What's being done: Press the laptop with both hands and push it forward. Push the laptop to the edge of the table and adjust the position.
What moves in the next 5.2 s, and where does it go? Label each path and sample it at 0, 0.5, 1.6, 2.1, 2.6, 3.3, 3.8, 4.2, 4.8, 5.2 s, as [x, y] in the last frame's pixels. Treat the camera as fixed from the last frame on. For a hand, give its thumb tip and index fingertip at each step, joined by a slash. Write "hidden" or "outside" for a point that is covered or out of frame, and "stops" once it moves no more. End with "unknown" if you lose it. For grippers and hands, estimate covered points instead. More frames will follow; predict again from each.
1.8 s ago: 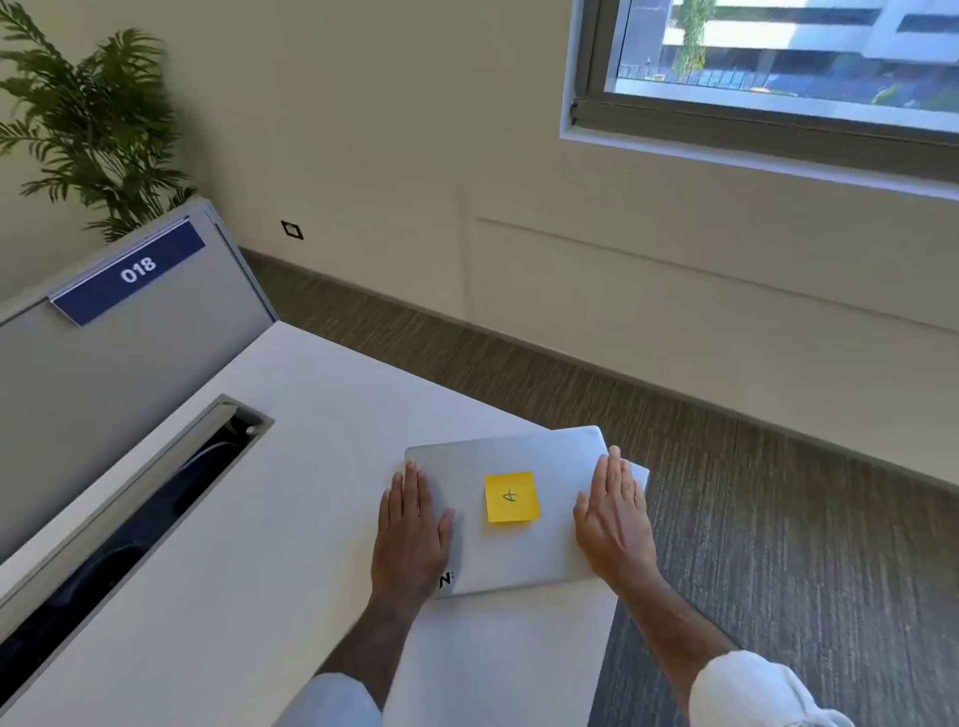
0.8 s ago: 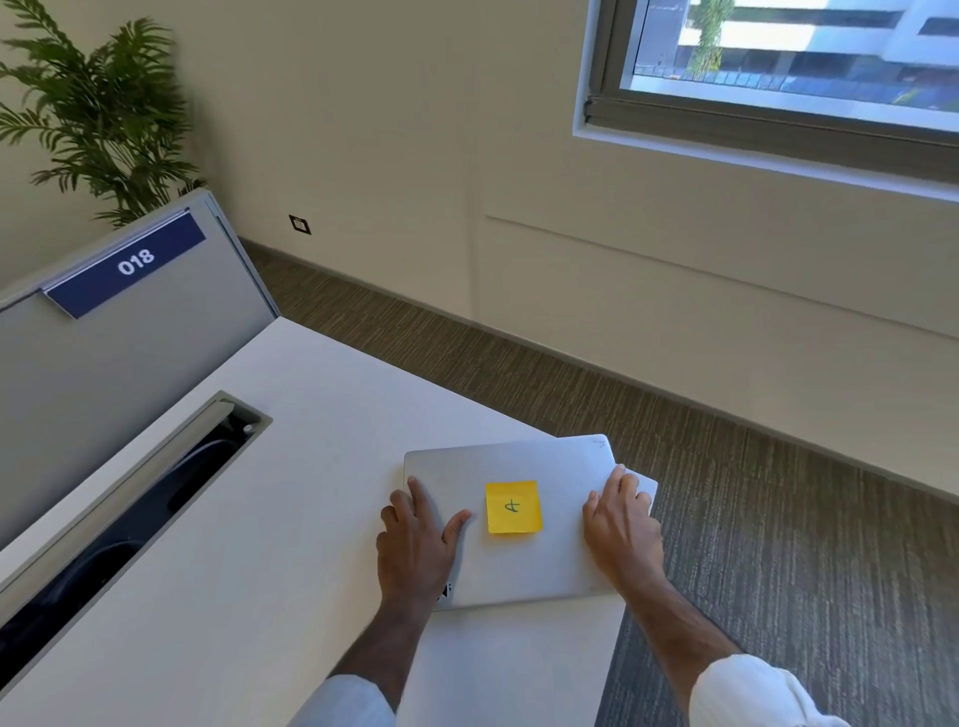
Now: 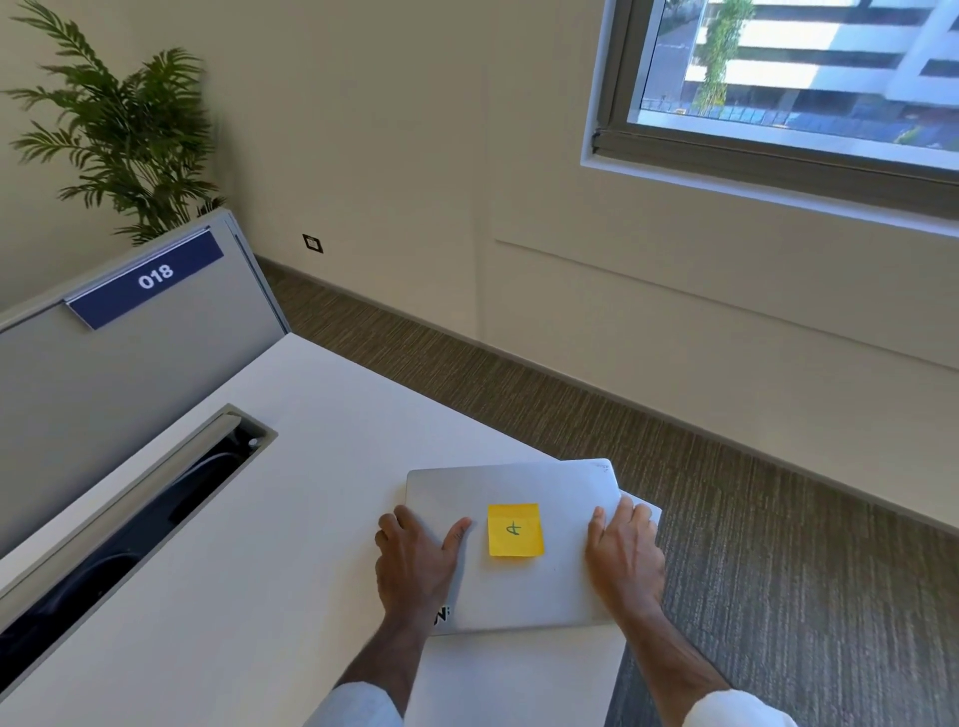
silver laptop with yellow sticky note: [515, 541] [514, 539] [452, 555] [369, 590] [284, 629] outside outside outside outside outside
left hand: [469, 522]/[414, 532] [470, 510]/[404, 523] [395, 530]/[331, 556] [297, 577]/[230, 615] [191, 629]/[121, 683] outside outside outside outside outside
right hand: [601, 515]/[620, 520] [599, 508]/[622, 520] [543, 501]/[565, 511] [460, 515]/[486, 524] [382, 538]/[413, 544] [257, 615]/[296, 615] [133, 721]/[182, 711] outside outside outside

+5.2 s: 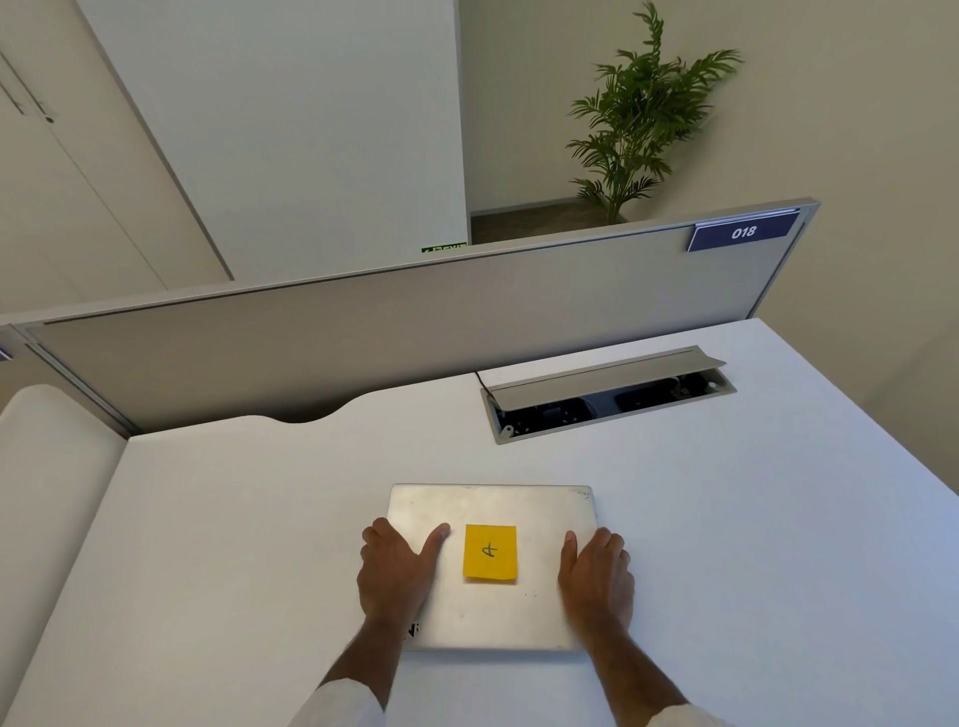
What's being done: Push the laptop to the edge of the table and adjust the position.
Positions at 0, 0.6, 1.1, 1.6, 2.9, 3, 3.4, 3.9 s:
left hand: [446, 527]/[394, 541] [446, 530]/[395, 546] [444, 533]/[392, 549] [446, 539]/[391, 547] [434, 538]/[379, 555] [432, 541]/[377, 558] [433, 545]/[377, 566] [434, 549]/[378, 573]
right hand: [573, 539]/[592, 553] [573, 545]/[592, 559] [571, 546]/[592, 560] [568, 547]/[595, 558] [555, 524]/[579, 534] [554, 525]/[578, 532] stops

